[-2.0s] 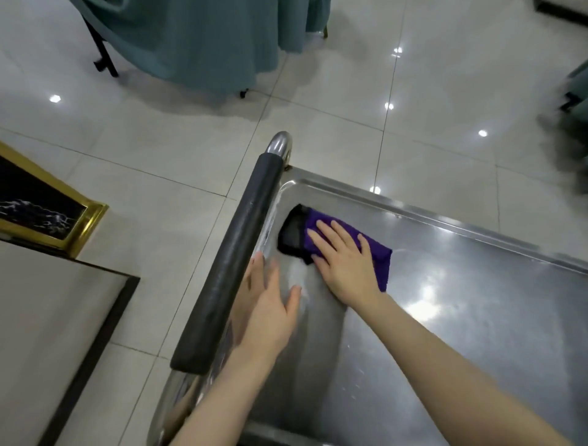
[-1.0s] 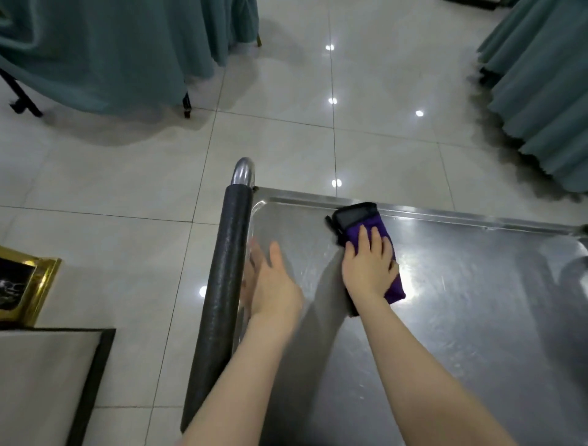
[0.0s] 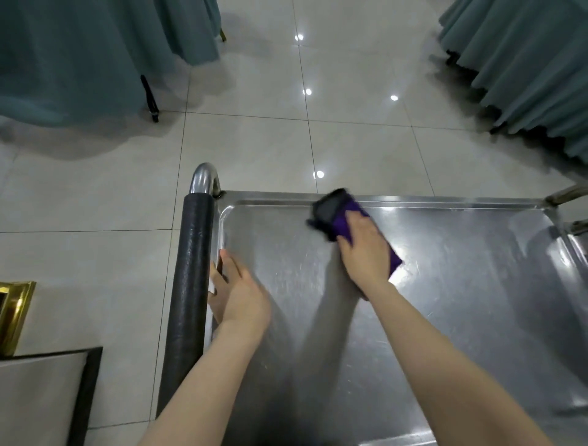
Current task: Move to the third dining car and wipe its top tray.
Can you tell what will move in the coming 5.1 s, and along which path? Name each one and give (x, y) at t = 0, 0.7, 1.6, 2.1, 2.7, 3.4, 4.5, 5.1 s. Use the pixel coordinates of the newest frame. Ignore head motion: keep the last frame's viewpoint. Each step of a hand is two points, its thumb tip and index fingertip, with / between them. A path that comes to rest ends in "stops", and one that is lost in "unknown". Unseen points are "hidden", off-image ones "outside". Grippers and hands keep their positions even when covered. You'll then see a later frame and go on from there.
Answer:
purple and black cleaning cloth: (355, 235) (421, 241) (415, 247) (417, 249) (477, 247) (493, 275) (526, 302) (543, 355)
left hand: (253, 284)/(230, 251) (253, 282)/(245, 255) (389, 286)/(375, 259) (415, 284)/(396, 253) (462, 303)/(443, 254) (461, 305)/(436, 257) (459, 375)/(438, 324) (429, 433)/(409, 374)
right hand: (344, 237)/(354, 212) (403, 234)/(416, 221) (414, 263)/(405, 238) (412, 266)/(398, 243) (470, 259)/(458, 236) (491, 290)/(472, 265) (514, 309)/(507, 277) (527, 358)/(526, 322)

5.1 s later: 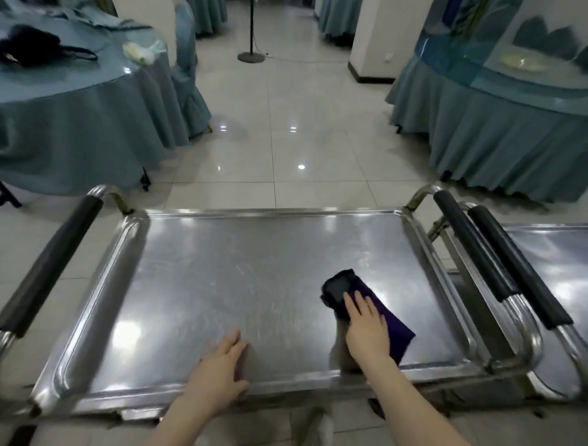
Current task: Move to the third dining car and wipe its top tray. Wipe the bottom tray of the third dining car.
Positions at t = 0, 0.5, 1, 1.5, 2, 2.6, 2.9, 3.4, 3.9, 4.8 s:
purple and black cleaning cloth: (367, 315) (422, 337) (437, 328) (348, 292) (258, 290) (180, 275) (221, 252) (188, 302) (137, 344) (170, 412)
left hand: (251, 379)/(246, 333) (248, 388)/(245, 345) (322, 346)/(315, 317) (259, 354)/(254, 329) (215, 345)/(217, 318) (127, 336)/(114, 289) (122, 330)/(101, 287) (103, 310)/(95, 290) (77, 309)/(70, 291) outside
right hand: (354, 319)/(351, 288) (412, 344)/(416, 315) (428, 335)/(428, 309) (342, 301)/(337, 279) (247, 304)/(243, 282) (169, 285)/(169, 261) (212, 256)/(218, 239) (188, 320)/(177, 296) (120, 363)/(112, 335) (167, 432)/(152, 397)

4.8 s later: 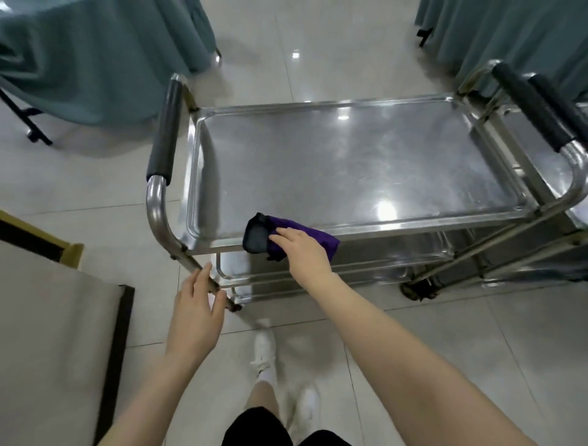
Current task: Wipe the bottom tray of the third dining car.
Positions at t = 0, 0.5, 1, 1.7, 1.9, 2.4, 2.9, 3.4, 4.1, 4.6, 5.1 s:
purple and black cleaning cloth: (289, 239) (292, 284) (271, 274) (257, 271) (250, 250) (251, 263) (254, 266) (265, 250) (292, 261) (306, 242) (318, 211)
left hand: (220, 289)/(208, 263) (220, 294)/(219, 272) (235, 283)/(232, 268) (233, 254)/(231, 246) (232, 259)/(229, 252) (227, 260)/(230, 240) (237, 260)/(232, 248) (235, 255)/(234, 241) (258, 253)/(255, 238) (278, 242)/(276, 235) (295, 251)/(285, 240)
right hand: (291, 251)/(272, 231) (305, 290)/(291, 271) (280, 281)/(267, 267) (249, 278)/(238, 270) (237, 254)/(229, 246) (243, 266)/(233, 258) (250, 270)/(240, 261) (262, 252)/(253, 242) (290, 267)/(278, 258) (300, 243)/(291, 235) (309, 210)/(305, 202)

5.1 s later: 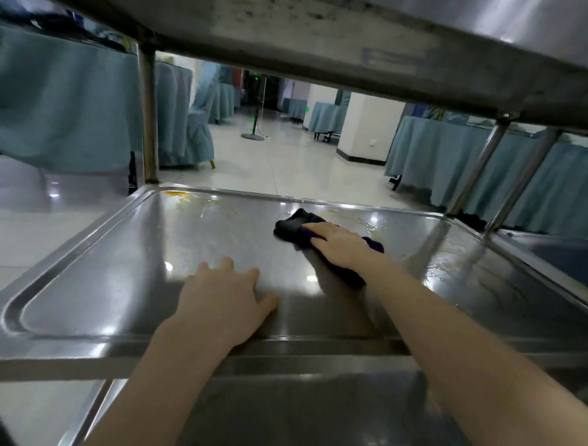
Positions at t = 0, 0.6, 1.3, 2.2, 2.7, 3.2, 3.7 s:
purple and black cleaning cloth: (327, 241) (363, 244) (401, 272) (454, 272) (490, 297) (481, 289) (501, 277)
left hand: (278, 290)/(256, 274) (341, 290)/(337, 266) (368, 284)/(355, 260) (449, 299)/(432, 278) (464, 300)/(449, 273) (476, 309)/(467, 284) (473, 311)/(464, 283)
right hand: (311, 236)/(301, 225) (348, 237)/(336, 226) (391, 272)/(372, 253) (444, 266)/(425, 250) (481, 298)/(458, 276) (475, 291)/(451, 270) (493, 273)/(475, 258)

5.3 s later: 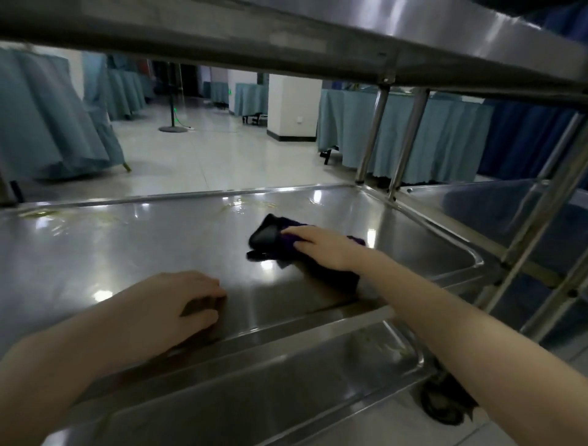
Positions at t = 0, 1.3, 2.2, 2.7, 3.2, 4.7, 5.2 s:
purple and black cleaning cloth: (305, 246) (335, 255) (110, 312) (276, 268) (189, 263) (19, 271) outside
left hand: (219, 299)/(232, 276) (100, 348)/(120, 310) outside/(1, 302) outside outside outside outside
right hand: (295, 242)/(282, 231) (313, 247)/(310, 234) (70, 333)/(64, 295) (250, 268)/(248, 245) (169, 266)/(162, 245) outside outside

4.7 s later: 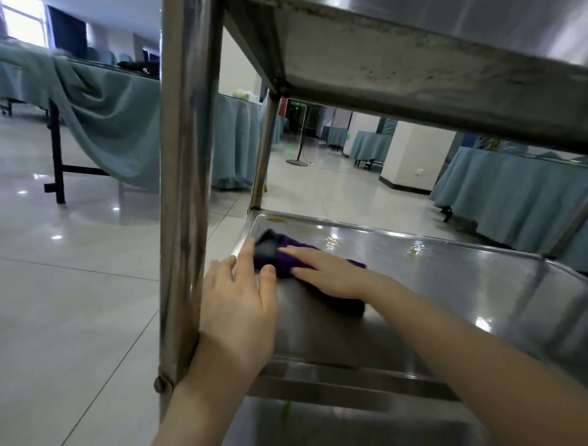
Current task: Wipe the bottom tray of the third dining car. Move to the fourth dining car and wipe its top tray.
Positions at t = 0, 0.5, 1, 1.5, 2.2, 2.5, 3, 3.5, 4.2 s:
purple and black cleaning cloth: (305, 266) (291, 266) (304, 316) (322, 336) (487, 306) (362, 320) (550, 327) (480, 377) hidden
left hand: (264, 260)/(251, 230) (262, 267)/(250, 239) (266, 263)/(257, 232) (268, 266)/(258, 237) (295, 307)/(293, 287) (288, 305)/(289, 288) (279, 304)/(289, 297) (288, 313)/(277, 306) unknown
right hand: (291, 268)/(279, 247) (269, 265)/(260, 244) (272, 337)/(248, 328) (322, 359)/(290, 324) (465, 298)/(454, 280) (346, 335)/(324, 299) (521, 321)/(507, 304) (485, 404)/(441, 358) unknown

